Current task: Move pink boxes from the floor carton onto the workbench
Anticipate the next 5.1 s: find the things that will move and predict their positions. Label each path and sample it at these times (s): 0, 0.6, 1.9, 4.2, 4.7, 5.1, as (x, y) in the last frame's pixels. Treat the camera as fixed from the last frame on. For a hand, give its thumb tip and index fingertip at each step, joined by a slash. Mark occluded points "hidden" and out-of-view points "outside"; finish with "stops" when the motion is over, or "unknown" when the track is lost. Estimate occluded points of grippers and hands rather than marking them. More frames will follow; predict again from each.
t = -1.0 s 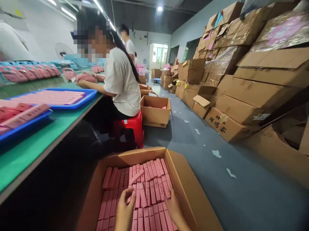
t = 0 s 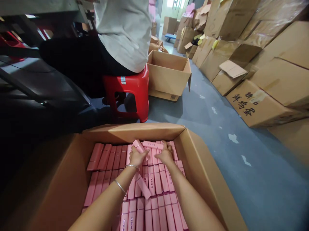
bunch of slim pink boxes: (152, 151) (151, 154) (148, 164) hidden hidden hidden
right hand: (157, 150)/(160, 143) (160, 148)/(164, 146) (151, 153)/(151, 152) unknown

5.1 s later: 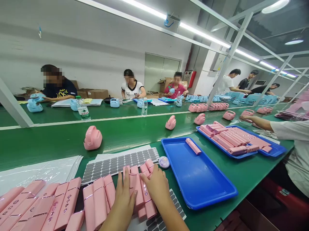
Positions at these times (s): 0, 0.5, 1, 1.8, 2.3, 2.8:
bunch of slim pink boxes: (139, 189) (139, 194) (137, 196) (139, 193) (139, 194) (138, 190)
left hand: (130, 186)/(127, 169) (127, 202)/(134, 182) (127, 191)/(134, 181) (78, 179)/(83, 169) (78, 191)/(81, 180) (83, 210)/(86, 194)
right hand: (144, 174)/(151, 168) (147, 179)/(150, 173) (146, 185)/(147, 180) (140, 172)/(141, 165) (138, 179)/(139, 165) (123, 181)/(124, 168)

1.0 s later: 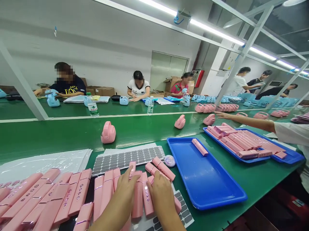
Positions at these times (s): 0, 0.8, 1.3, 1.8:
left hand: (135, 185)/(141, 177) (90, 170)/(94, 162) (90, 181)/(91, 171) (95, 198)/(96, 184)
right hand: (152, 181)/(153, 177) (146, 169)/(148, 162) (145, 174)/(146, 161) (130, 175)/(131, 163)

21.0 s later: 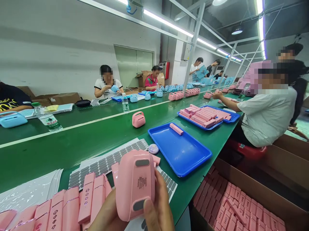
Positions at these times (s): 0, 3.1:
left hand: (136, 188)/(140, 174) (220, 178)/(214, 171)
right hand: (148, 195)/(154, 172) outside

